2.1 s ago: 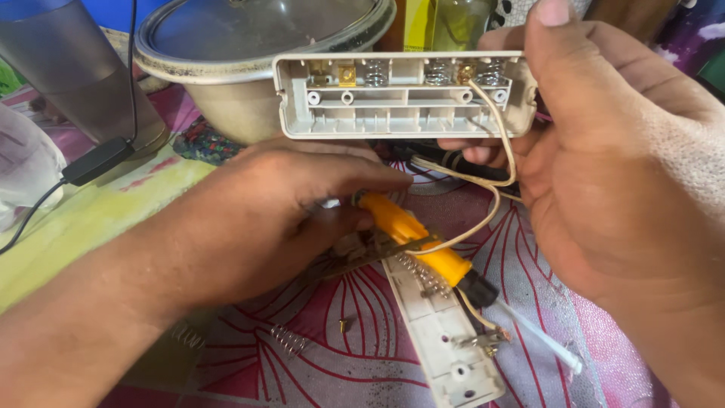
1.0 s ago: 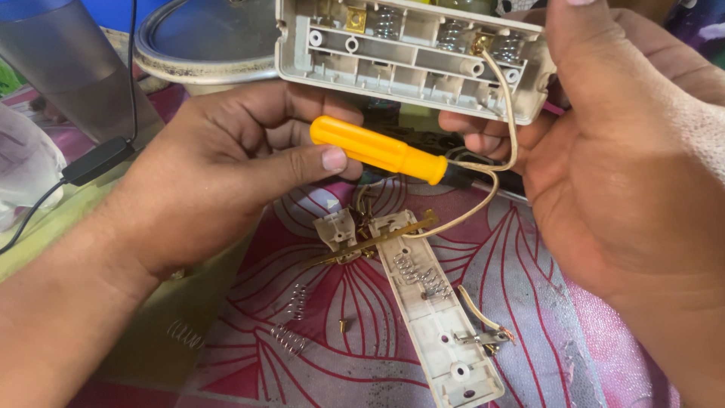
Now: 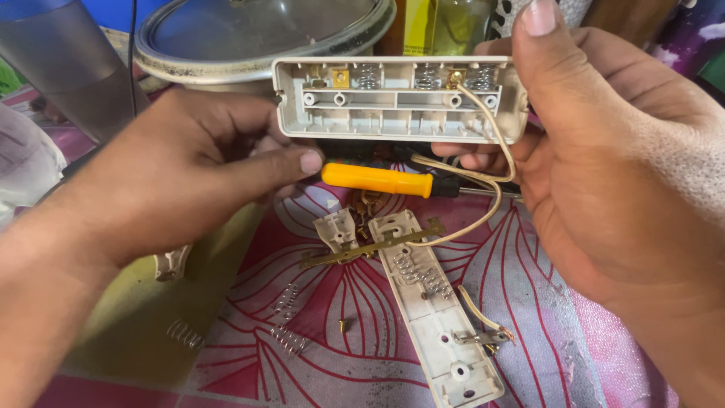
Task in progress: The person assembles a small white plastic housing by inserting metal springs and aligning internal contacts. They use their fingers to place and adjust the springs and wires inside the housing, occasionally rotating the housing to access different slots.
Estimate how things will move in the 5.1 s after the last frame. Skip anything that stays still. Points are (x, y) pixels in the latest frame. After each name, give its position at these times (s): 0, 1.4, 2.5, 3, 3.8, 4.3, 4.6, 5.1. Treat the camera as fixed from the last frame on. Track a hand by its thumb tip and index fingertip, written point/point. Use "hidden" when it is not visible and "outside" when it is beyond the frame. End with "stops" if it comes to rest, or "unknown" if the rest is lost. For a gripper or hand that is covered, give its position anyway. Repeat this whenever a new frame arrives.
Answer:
white plastic socket housing with wire: (400, 99) (387, 109) (395, 112) (395, 118) (401, 96) (438, 71) (436, 64) (431, 66)
yellow-handled screwdriver: (408, 184) (408, 184) (408, 184) (408, 184) (408, 184) (408, 184) (410, 194) (419, 201)
metal coil spring: (185, 334) (185, 334) hidden (281, 180) (292, 176) (298, 174) (298, 178) (297, 185)
metal coil spring: (288, 339) (312, 283) (310, 294) stops
left hand: (302, 167)/(310, 164) (299, 289)/(304, 265) (200, 367)/(223, 314) (254, 196)/(287, 169) (293, 199)/(298, 191) (314, 189)/(326, 155) (332, 177)/(333, 164) (345, 205)/(353, 176)
right hand: (551, 9)/(487, 53) (529, 27)/(467, 59) (531, 36)/(466, 64) (527, 49)/(474, 83) (544, 40)/(488, 63) (599, 14)/(536, 49) outside/(537, 23) outside/(522, 19)

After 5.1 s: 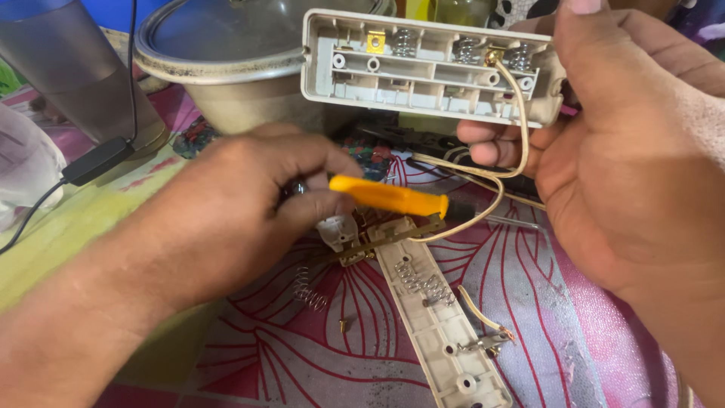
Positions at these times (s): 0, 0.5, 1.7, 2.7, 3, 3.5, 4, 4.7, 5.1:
white plastic socket housing with wire: (432, 68) (434, 59) (409, 123) (409, 123) (407, 127) (411, 127) (408, 126) (397, 131) (407, 136)
yellow-handled screwdriver: (419, 203) (415, 178) (418, 197) stops
metal coil spring: (298, 187) (280, 161) (296, 177) (299, 123) (302, 130) (304, 131) (307, 124) (317, 117) (327, 130)
left hand: (345, 207)/(353, 177) (337, 171)/(343, 150) (306, 194)/(297, 171) (300, 149)/(284, 119) (300, 155)/(285, 129) (305, 154)/(291, 125) (304, 143)/(288, 110) (317, 142)/(298, 105) (331, 151)/(312, 116)
right hand: outside/(522, 22) outside/(534, 17) (530, 45)/(482, 83) (524, 47)/(486, 83) (518, 54)/(480, 87) (524, 53)/(484, 89) (522, 51)/(482, 88) (507, 60)/(462, 101) (514, 57)/(473, 92)

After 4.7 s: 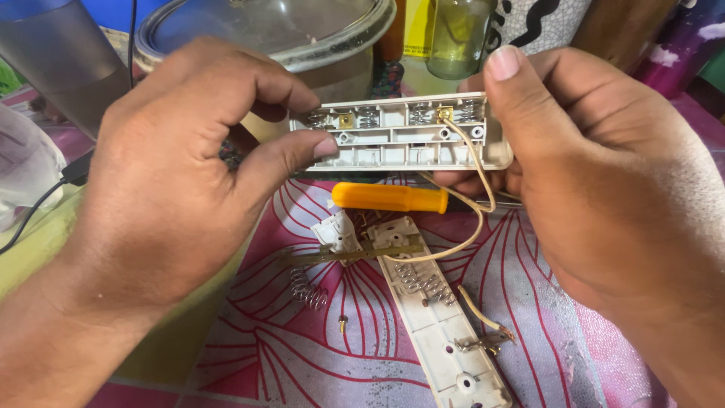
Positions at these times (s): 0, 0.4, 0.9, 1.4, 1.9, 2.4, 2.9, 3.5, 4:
white plastic socket housing with wire: (399, 134) (409, 138) (410, 146) (414, 149) (413, 157) (408, 154) stops
metal coil spring: (318, 120) (328, 133) (334, 139) (335, 143) (339, 155) (333, 148) (330, 148) (329, 148) (335, 147)
left hand: (318, 145)/(299, 107) (332, 153)/(313, 119) (331, 149)/(312, 125) (333, 154)/(321, 132) (336, 173)/(320, 160) (327, 169)/(315, 148) (318, 173)/(314, 120) (322, 170)/(320, 140) (322, 162)/(318, 147)
right hand: (509, 62)/(464, 103) (516, 59)/(475, 95) (512, 64)/(471, 101) (517, 64)/(472, 103) (510, 72)/(473, 109) (515, 76)/(469, 117) (514, 76)/(470, 115) (513, 76)/(467, 117) (522, 78)/(471, 112)

